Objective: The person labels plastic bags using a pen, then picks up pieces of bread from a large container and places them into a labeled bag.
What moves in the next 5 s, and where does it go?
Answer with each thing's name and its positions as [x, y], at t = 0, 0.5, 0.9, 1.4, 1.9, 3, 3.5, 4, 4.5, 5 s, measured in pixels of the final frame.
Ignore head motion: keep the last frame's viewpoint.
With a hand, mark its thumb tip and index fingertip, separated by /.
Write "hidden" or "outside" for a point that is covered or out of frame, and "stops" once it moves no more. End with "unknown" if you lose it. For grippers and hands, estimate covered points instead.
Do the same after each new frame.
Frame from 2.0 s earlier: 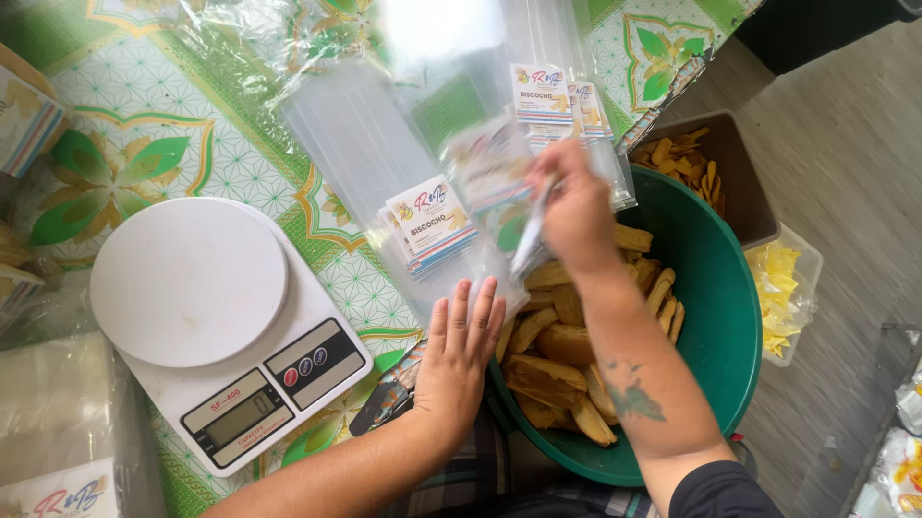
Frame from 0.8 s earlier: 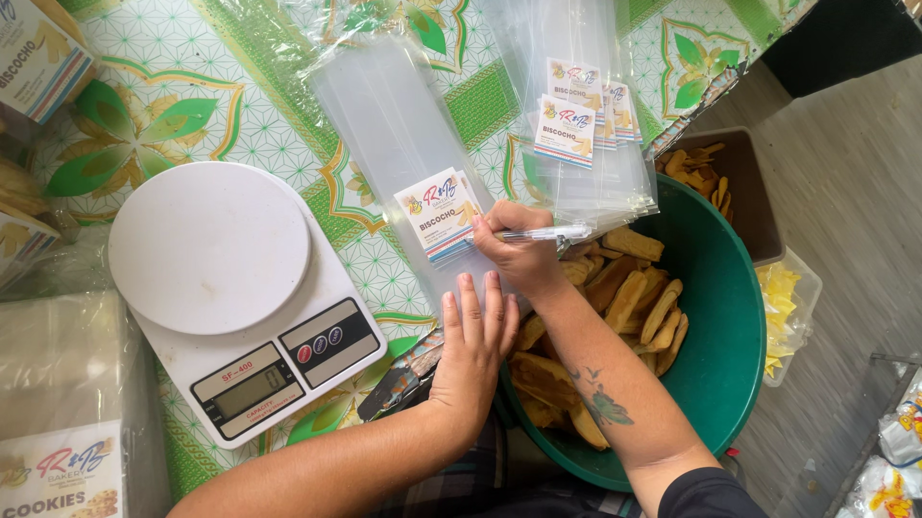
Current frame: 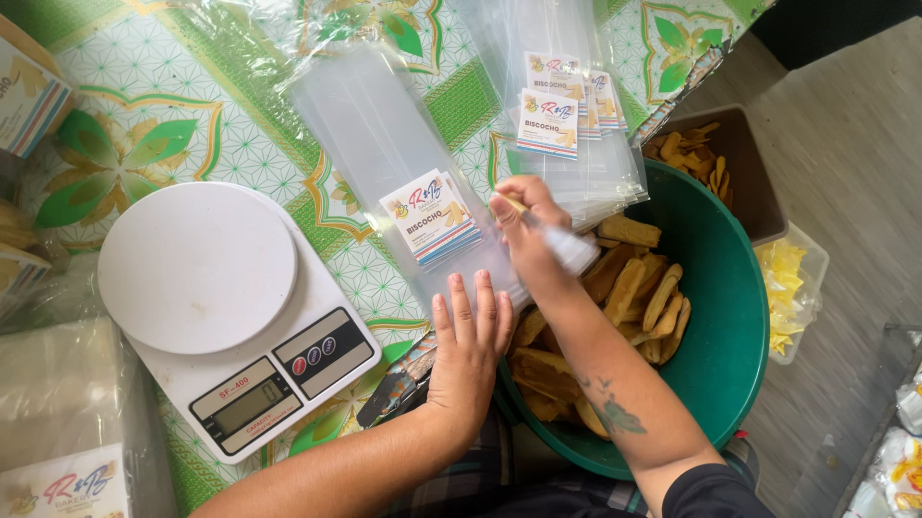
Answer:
white pen: [545, 230] [494, 244] [587, 175] [494, 212] [526, 224] [521, 229] [540, 223] [507, 230] [505, 227] [625, 146]
clear biscocho bag: [402, 180] [409, 171] [546, 93] [541, 87] [560, 81] [556, 65] [556, 65] [556, 65] [556, 65] hidden
clear biscocho bag: hidden hidden [404, 182] [404, 182] [404, 182] [404, 182] [404, 182] [404, 182] [432, 146] [561, 86]
left hand: [483, 345]/[502, 291] [483, 351]/[513, 300] [481, 354]/[518, 306] [477, 356]/[512, 310] [477, 357]/[512, 309] [486, 349]/[518, 294] stops
right hand: [492, 204]/[496, 197] [475, 230]/[498, 216] [585, 157]/[620, 143] [491, 214]/[495, 172] [528, 199]/[518, 184] [463, 216]/[479, 232] [491, 200]/[494, 220] [477, 199]/[492, 185] [489, 211]/[512, 197] [582, 138]/[628, 125]

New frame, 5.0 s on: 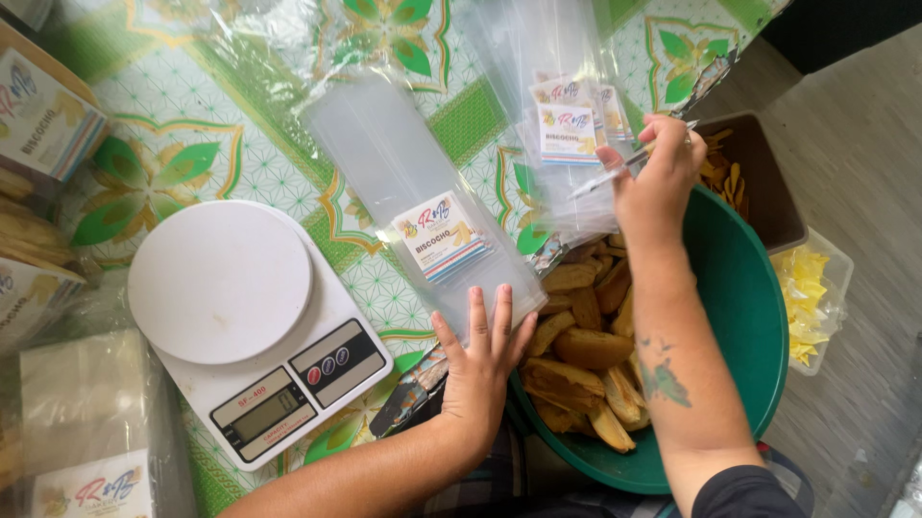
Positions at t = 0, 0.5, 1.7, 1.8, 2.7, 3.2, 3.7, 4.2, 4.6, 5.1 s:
white pen: [631, 161] [540, 252] [541, 243] [548, 247] [579, 192] [654, 190] [528, 254] [512, 264] [542, 249] [529, 250]
clear biscocho bag: [415, 201] [415, 201] [415, 201] [415, 201] [538, 104] [565, 79] stops
right hand: [587, 154]/[633, 140] [475, 249]/[484, 251] [485, 221]/[495, 239] [493, 214]/[502, 223] [574, 162]/[602, 146] [580, 153]/[557, 168] [463, 251]/[478, 264] [453, 259]/[477, 269] [486, 231]/[500, 250] [476, 238]/[496, 257]

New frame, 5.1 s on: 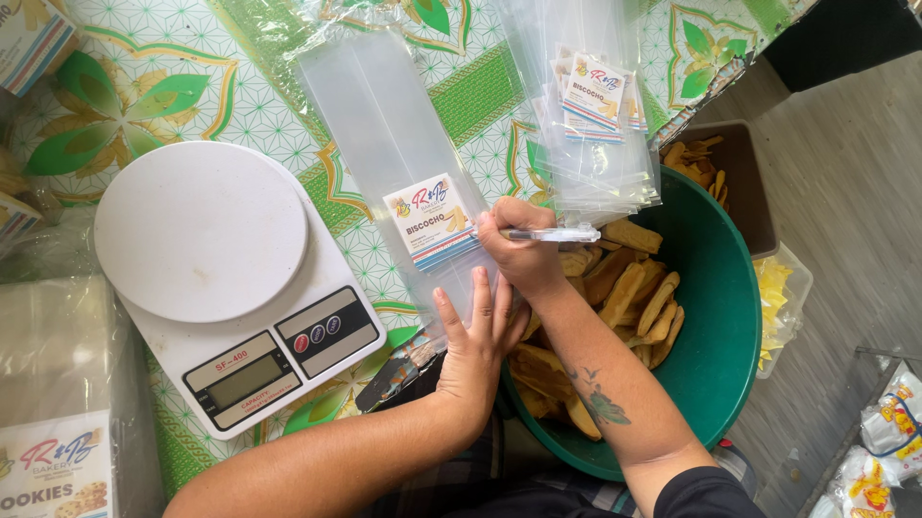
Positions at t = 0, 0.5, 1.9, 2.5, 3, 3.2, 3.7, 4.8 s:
white pen: [536, 235] [521, 258] [585, 233] [523, 242] [547, 228] [544, 227] [477, 267] [585, 222]
clear biscocho bag: hidden hidden [417, 181] [417, 181] [417, 181] [417, 181] [418, 180] [614, 60]
right hand: [484, 216]/[501, 238] [492, 214]/[495, 202] [524, 221]/[496, 208] [472, 230]/[488, 247] [498, 213]/[505, 232] [496, 211]/[506, 234] [453, 265]/[486, 218] [525, 198]/[516, 194]

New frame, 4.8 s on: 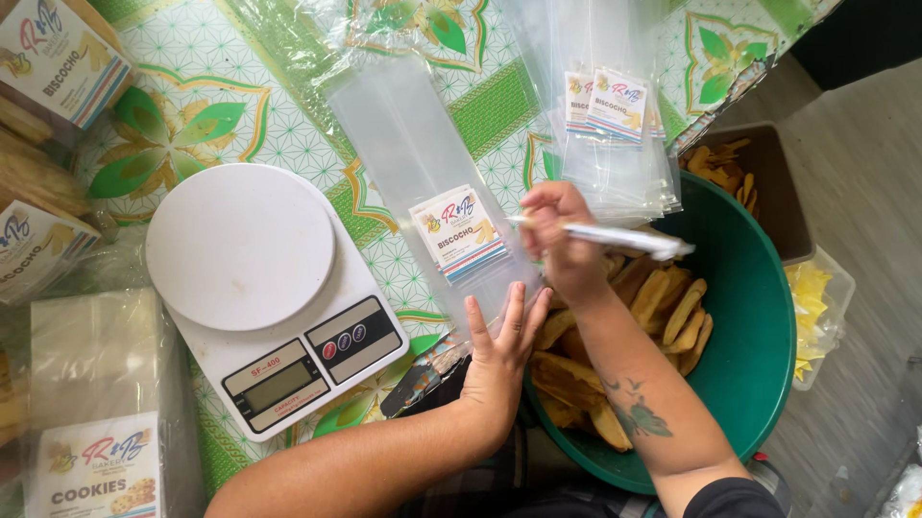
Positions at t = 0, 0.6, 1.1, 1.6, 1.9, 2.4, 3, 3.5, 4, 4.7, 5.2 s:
white pen: [602, 235] [555, 251] [576, 241] [517, 276] [502, 267] [517, 247] [644, 154] [547, 252] [539, 247] [568, 232] [501, 258]
clear biscocho bag: [435, 196] [435, 196] [435, 196] [435, 196] [433, 189] [463, 167] [610, 84] [581, 79] stops
right hand: [541, 213]/[533, 209] [503, 237]/[518, 254] [523, 224]/[533, 243] [493, 248]/[505, 223] [472, 268]/[503, 229] [506, 231]/[528, 215] [653, 133]/[660, 128] [495, 232]/[504, 233] [492, 230]/[505, 248] [523, 204]/[530, 226] [467, 266]/[498, 222]

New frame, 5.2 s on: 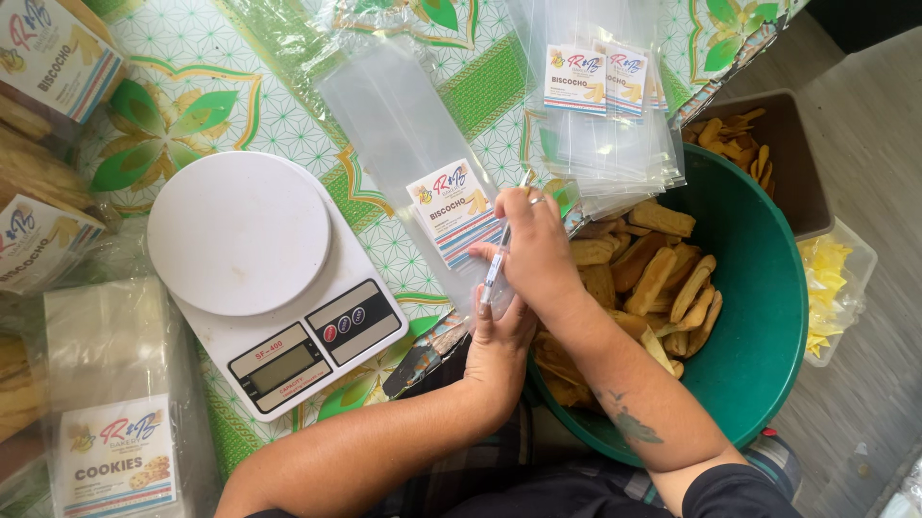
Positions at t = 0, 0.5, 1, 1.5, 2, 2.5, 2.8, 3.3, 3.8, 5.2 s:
white pen: [503, 242] [647, 146] [567, 233] [545, 240] [559, 228] [493, 253] [512, 242] [634, 152] [561, 242] [622, 267]
clear biscocho bag: [434, 178] [589, 51] [576, 58] [576, 58] [576, 58] [576, 58] [576, 58] hidden hidden hidden
clear biscocho bag: hidden [430, 191] [430, 191] [430, 191] [430, 191] [425, 190] [432, 183] [595, 94] [588, 81] [588, 81]
right hand: [469, 251]/[499, 205] [618, 115]/[650, 106] [496, 228]/[510, 227] [492, 226]/[509, 243] [510, 208]/[521, 227] [460, 274]/[487, 213] [490, 233]/[506, 208] [600, 155]/[646, 149] [500, 227]/[516, 246] [571, 240]/[577, 245]

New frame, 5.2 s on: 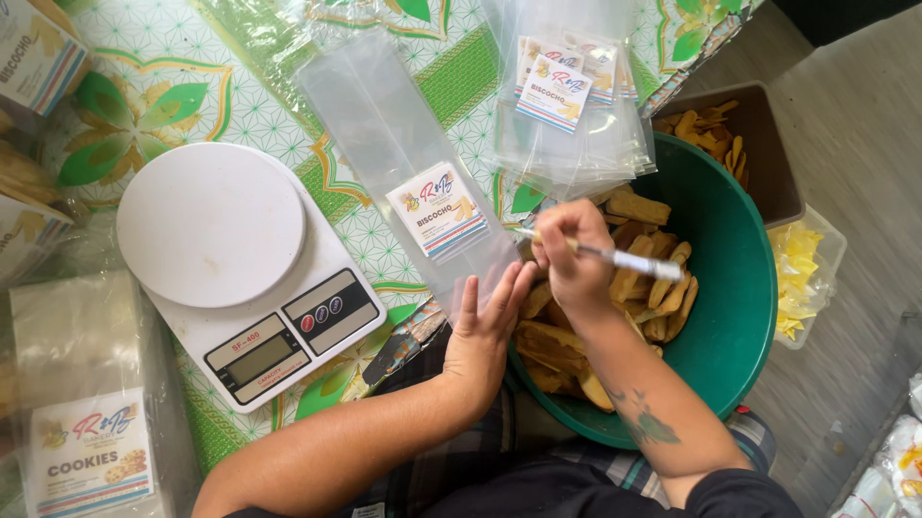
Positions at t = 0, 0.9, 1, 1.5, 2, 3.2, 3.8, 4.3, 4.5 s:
white pen: [598, 253] [513, 272] [515, 267] [647, 221] [648, 211] [539, 223] [473, 269] [479, 239] [556, 195]
clear biscocho bag: [412, 176] [416, 181] [411, 180] [478, 93] [578, 58] stops
clear biscocho bag: hidden hidden hidden [413, 183] [413, 183] [413, 183] [395, 167] [406, 159] [479, 78]
left hand: [495, 333]/[520, 276] [560, 422]/[557, 412] [555, 393]/[555, 383] [573, 341]/[568, 331] [503, 322]/[511, 266] [487, 300]/[499, 262] [487, 325]/[501, 275] [503, 336]/[528, 283] [504, 334]/[531, 281]
right hand: [547, 227]/[554, 231] [483, 263]/[515, 230] [484, 256]/[511, 223] [591, 174]/[617, 156] [611, 165]/[596, 154] [490, 201]/[499, 223] [444, 277]/[459, 221] [477, 220]/[494, 189] [552, 158]/[585, 136]

